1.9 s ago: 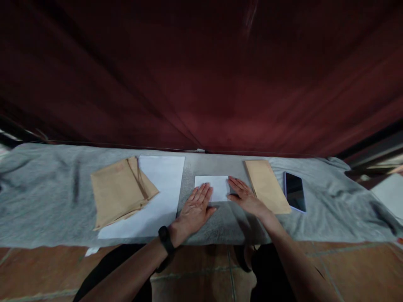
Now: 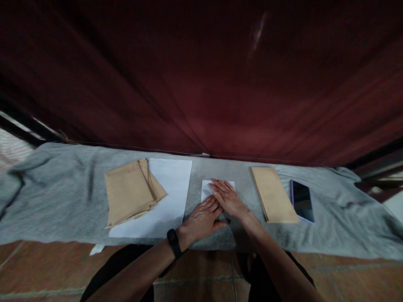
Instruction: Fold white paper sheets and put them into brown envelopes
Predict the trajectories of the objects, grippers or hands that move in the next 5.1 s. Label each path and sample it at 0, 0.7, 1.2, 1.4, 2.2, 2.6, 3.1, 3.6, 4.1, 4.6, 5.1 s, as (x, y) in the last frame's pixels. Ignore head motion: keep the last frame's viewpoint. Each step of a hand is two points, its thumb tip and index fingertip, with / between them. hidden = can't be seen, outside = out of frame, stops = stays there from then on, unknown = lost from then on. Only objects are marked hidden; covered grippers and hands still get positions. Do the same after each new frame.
left hand: (226, 225)/(228, 206) (223, 219)/(227, 206) (222, 209)/(222, 195) (226, 206)/(225, 190) (219, 198)/(215, 185) (220, 203)/(219, 188) (217, 201)/(217, 187) (219, 201)/(215, 186) (221, 202)/(219, 187) (220, 203)/(218, 188) (219, 201)/(213, 186)
right hand: (214, 194)/(209, 186) (229, 187)/(227, 184) (233, 196)/(232, 196) (234, 195)/(234, 197) (233, 199)/(234, 204) (229, 194)/(222, 187) (220, 199)/(219, 187) (226, 200)/(226, 187) (226, 203)/(226, 187) (224, 206)/(225, 191) (229, 206)/(231, 190)

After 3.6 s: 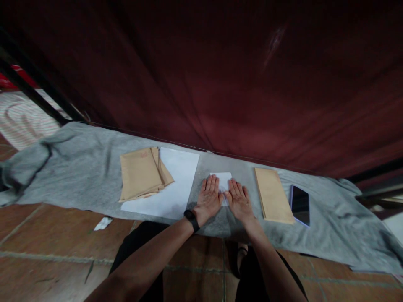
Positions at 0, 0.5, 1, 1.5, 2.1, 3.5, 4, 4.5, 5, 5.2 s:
folded white paper sheet: (221, 188) (221, 189) (222, 188) (223, 188) (223, 187) (236, 177) (223, 186) stops
left hand: (221, 194)/(218, 180) (222, 195)/(222, 182) (221, 196)/(221, 182) (220, 194)/(216, 180) (229, 197)/(226, 183) (223, 180)/(223, 177) (214, 185)/(214, 171) (225, 190)/(228, 180) (227, 195)/(222, 180) (227, 195)/(221, 180)
right hand: (227, 194)/(229, 182) (227, 196)/(229, 182) (225, 199)/(227, 186) (229, 199)/(232, 186) (231, 199)/(233, 186) (242, 186)/(232, 181) (237, 189)/(235, 187) (234, 196)/(234, 189) stops

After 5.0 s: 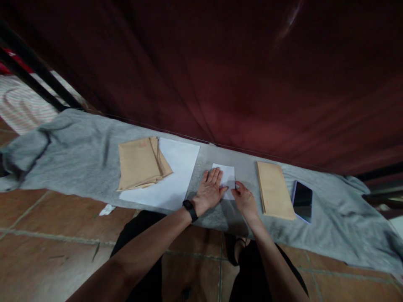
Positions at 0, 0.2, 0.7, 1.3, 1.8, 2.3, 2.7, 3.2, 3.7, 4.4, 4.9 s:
folded white paper sheet: (224, 181) (223, 181) (237, 166) (229, 170) (234, 170) (225, 187) (225, 188) (224, 188) (229, 186) (219, 185) (219, 185)
brown envelope: (138, 163) (138, 163) (138, 163) (138, 163) (138, 163) (138, 163) (135, 163) (135, 164) (175, 156) (207, 162) (202, 176)
left hand: (226, 188)/(223, 173) (226, 188)/(221, 173) (225, 177)/(223, 167) (217, 167)/(221, 165) (222, 180)/(224, 168) (213, 180)/(219, 174) (156, 160)/(141, 149) (136, 161)/(110, 151) (167, 155)/(166, 152) (206, 170)/(200, 168) (213, 193)/(219, 172)
right hand: (234, 189)/(234, 183) (234, 189)/(233, 184) (247, 178)/(246, 177) (235, 185)/(230, 174) (239, 180)/(239, 176) (241, 188)/(241, 184) (241, 189)/(243, 190) (241, 189)/(242, 189) (243, 185)/(241, 186) (228, 179)/(226, 177) (224, 182)/(224, 180)

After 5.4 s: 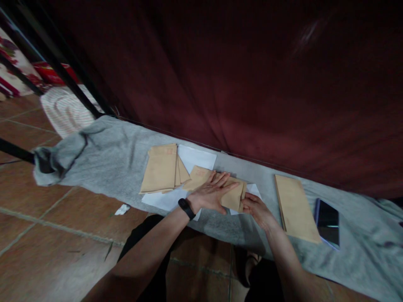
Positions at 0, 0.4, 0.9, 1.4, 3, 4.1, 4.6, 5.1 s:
brown envelope: (214, 188) (220, 189) (221, 188) (220, 186) (228, 199) (230, 197) (231, 197) (226, 192)
left hand: (226, 214)/(238, 184) (225, 216)/(236, 181) (228, 210)/(238, 178) (229, 206)/(238, 177) (232, 220)/(250, 196) (228, 209)/(246, 187) (227, 208)/(245, 189) (224, 201)/(239, 182)
right hand: (240, 201)/(237, 197) (244, 203)/(239, 197) (245, 198)/(243, 197) (252, 190)/(249, 189) unknown

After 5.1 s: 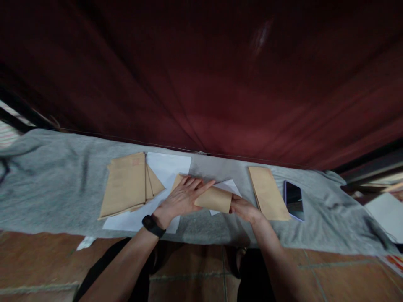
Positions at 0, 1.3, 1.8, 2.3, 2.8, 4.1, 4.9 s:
folded white paper sheet: (225, 190) (222, 198) (241, 181) (236, 181) (234, 186) (230, 191) hidden
brown envelope: (202, 195) (187, 181) (187, 182) (188, 183) (188, 182) (199, 188) (201, 189)
left hand: (203, 205)/(214, 182) (189, 193)/(193, 166) (190, 195)/(194, 168) (191, 198)/(196, 168) (192, 196)/(197, 167) (201, 206)/(207, 174) (202, 204)/(209, 174)
right hand: (222, 201)/(218, 198) (232, 197)/(234, 192) (252, 184)/(251, 185) (247, 182)/(247, 182) (244, 186)/(243, 186) (229, 187)/(227, 190) (224, 190)/(221, 195)

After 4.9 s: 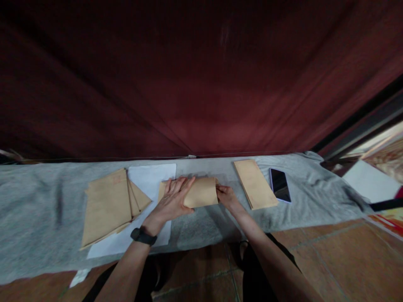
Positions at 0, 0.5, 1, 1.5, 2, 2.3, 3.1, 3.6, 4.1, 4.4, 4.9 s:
brown envelope: (189, 194) (188, 193) (200, 182) (200, 181) (204, 182) (201, 181) (205, 178) (207, 175) (204, 184) stops
left hand: (193, 209)/(194, 178) (192, 208)/(193, 178) (202, 203)/(200, 179) (208, 194)/(208, 192) (204, 197)/(205, 191) (199, 195)/(199, 188) (196, 191)/(195, 188) (199, 190)/(197, 183) (200, 195)/(193, 181) (200, 208)/(202, 193) (198, 207)/(201, 195)
right hand: (212, 190)/(210, 195) (212, 191)/(213, 184) (221, 186)/(220, 187) (218, 193)/(218, 190) (213, 202)/(215, 202) (221, 199)/(221, 198) (217, 186)/(218, 176) (216, 188)/(213, 183) (214, 193)/(215, 181) (214, 205)/(210, 189) (212, 209)/(206, 193)

